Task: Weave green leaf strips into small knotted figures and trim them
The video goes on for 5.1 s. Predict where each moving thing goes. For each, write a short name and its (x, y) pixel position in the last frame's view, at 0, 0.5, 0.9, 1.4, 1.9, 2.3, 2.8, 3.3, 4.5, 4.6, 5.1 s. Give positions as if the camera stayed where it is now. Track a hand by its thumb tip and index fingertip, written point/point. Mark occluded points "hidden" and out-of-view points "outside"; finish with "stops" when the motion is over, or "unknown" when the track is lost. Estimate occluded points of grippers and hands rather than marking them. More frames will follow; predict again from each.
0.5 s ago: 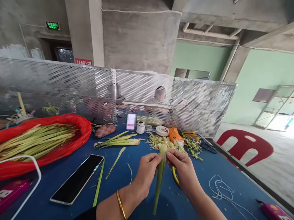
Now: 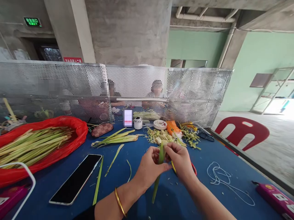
green leaf strip bunch: (159, 168) (158, 168) (154, 176) (155, 178) (156, 178) (156, 179) (156, 177) (152, 180) (149, 177) (148, 171) (155, 159)
left hand: (171, 162)/(163, 155) (162, 151)/(159, 152) (160, 149)/(159, 154) (157, 150)/(160, 156) (157, 149)/(160, 154) (157, 149)/(159, 155) (156, 148)/(156, 157) (154, 148)/(155, 156) (146, 144)/(147, 151) (145, 144)/(146, 151) (153, 149)/(153, 156)
right hand: (163, 146)/(166, 153) (162, 147)/(165, 154) (160, 147)/(161, 150) (160, 150)/(159, 153) (160, 150)/(159, 155) (160, 150)/(160, 155) (158, 152)/(159, 157) (156, 154)/(157, 158) (150, 163)/(151, 165) (149, 167)/(151, 168) (155, 154)/(156, 159)

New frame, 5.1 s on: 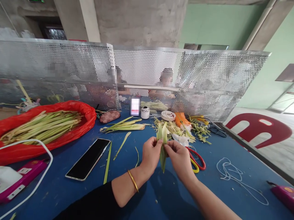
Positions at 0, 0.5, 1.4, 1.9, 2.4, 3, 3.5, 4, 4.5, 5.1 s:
green leaf strip bunch: (164, 149) (161, 145) (164, 140) (175, 134) (156, 159) (160, 174) (163, 177) (164, 180) (159, 173) (160, 174)
short green leaf strip: hidden hidden (154, 134) (153, 138) (153, 142) (152, 148) stops
left hand: (162, 139)/(161, 145) (158, 138)/(157, 145) (154, 134)/(153, 140) (154, 131)/(152, 138) (164, 148)/(160, 156) (156, 154)/(159, 156) (156, 153)/(158, 158) (156, 154)/(157, 160) (155, 154)/(158, 157) (154, 150)/(152, 155)
right hand: (164, 144)/(164, 148) (160, 146)/(163, 151) (162, 146)/(164, 151) (171, 141)/(174, 146) (164, 143)/(161, 146) (157, 150)/(159, 157) (158, 152)/(159, 158) (158, 152)/(158, 157) (156, 151)/(160, 158) (154, 152)/(156, 159)

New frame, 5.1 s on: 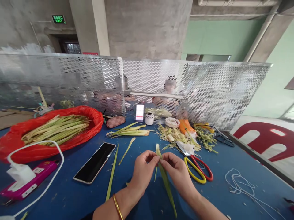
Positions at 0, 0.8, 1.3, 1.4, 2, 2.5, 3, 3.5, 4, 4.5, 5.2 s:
green leaf strip bunch: (166, 180) (171, 185) (170, 188) (170, 191) (167, 176) (170, 179) (165, 180) (161, 174) (167, 169) (165, 163) (197, 144)
left hand: (160, 156)/(158, 160) (166, 161)/(163, 164) (166, 158)/(164, 162) (165, 158)/(164, 162) (167, 162)/(163, 165) (170, 164)/(169, 166) (162, 160)/(163, 167) (159, 156)/(160, 162) (158, 157)/(158, 163) (157, 155)/(157, 162) (152, 154)/(152, 160)
right hand: (160, 157)/(162, 164) (162, 154)/(164, 164) (164, 154)/(166, 163) (165, 153)/(166, 162) (171, 150)/(173, 158) (169, 151)/(171, 159) (166, 153)/(167, 156) (161, 162)/(164, 168) (163, 159)/(164, 163) (164, 158)/(167, 165) (188, 149)/(190, 155)

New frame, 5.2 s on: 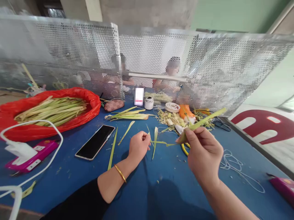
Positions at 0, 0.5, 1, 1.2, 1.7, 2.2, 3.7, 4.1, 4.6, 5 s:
green leaf strip bunch: (198, 125) (189, 126) hidden hidden hidden (130, 144) (93, 130) (101, 134) (123, 144) (137, 150)
curved pale leaf strip: (133, 160) (133, 160) (133, 160) (133, 160) (133, 160) (133, 160) (133, 160) (133, 160) (140, 157) (146, 151)
left hand: (149, 136)/(149, 141) (155, 123)/(155, 128) (180, 125)/(181, 126) (167, 138)/(162, 144) (157, 149)/(158, 156) (137, 128)/(141, 131) (92, 115)/(93, 114) (98, 118)/(99, 116) (127, 126)/(130, 127) (144, 133)/(149, 135)
right hand: (187, 131)/(189, 136) (187, 121)/(185, 129) (172, 135)/(175, 140) (168, 141)/(170, 147) (165, 135)/(164, 141) (154, 132)/(154, 135) (140, 148)/(140, 150) (122, 162)/(120, 162) (138, 143)/(142, 148) (143, 135)/(150, 138)

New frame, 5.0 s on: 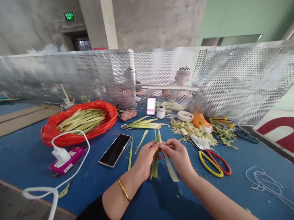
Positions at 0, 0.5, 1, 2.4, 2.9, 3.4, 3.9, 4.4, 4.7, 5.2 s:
green leaf strip bunch: (155, 159) (153, 153) (149, 152) (137, 146) (177, 152) (172, 149) (170, 146) (174, 144) (183, 148) (185, 151)
curved pale leaf strip: (167, 160) (160, 160) (151, 161) hidden hidden hidden hidden hidden hidden hidden
tapered yellow-green leaf strip: (142, 141) (142, 141) hidden (158, 136) (184, 161) hidden hidden hidden hidden hidden
left hand: (162, 142)/(166, 144) (159, 139)/(160, 142) (150, 135)/(151, 135) (139, 131)/(141, 130) (177, 134)/(181, 136) (172, 134)/(175, 135) (174, 131)/(175, 133) (180, 133)/(180, 136) (192, 143)/(190, 150) (193, 145)/(193, 156)
right hand: (160, 144)/(167, 147) (157, 151)/(161, 150) (154, 164)/(154, 163) (159, 133)/(157, 137) (179, 148)/(181, 154) (178, 148)/(176, 155) (176, 149)/(169, 157) (184, 143)/(168, 152) (191, 141)/(185, 138) (191, 143)/(188, 145)

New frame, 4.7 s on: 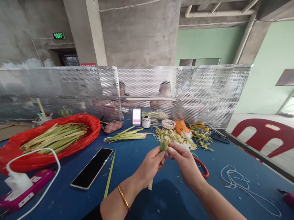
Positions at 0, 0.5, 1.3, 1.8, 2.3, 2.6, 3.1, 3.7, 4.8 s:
green leaf strip bunch: (160, 156) (161, 159) (154, 169) (152, 172) (152, 171) (152, 171) (162, 154) (153, 173) (146, 163)
left hand: (167, 150)/(167, 157) (169, 152)/(170, 163) (170, 155)/(171, 160) (169, 156)/(168, 164) (168, 156)/(168, 166) (170, 158)/(167, 168) (167, 157)/(169, 166) (168, 155)/(169, 164) (147, 140)/(149, 140)
right hand: (166, 148)/(163, 146) (166, 149)/(165, 152) (166, 151)/(167, 156) (164, 155)/(162, 153) (164, 153)/(168, 159) (165, 156)/(164, 156) (165, 153)/(168, 159) (165, 151)/(167, 158) (151, 188)/(153, 196)

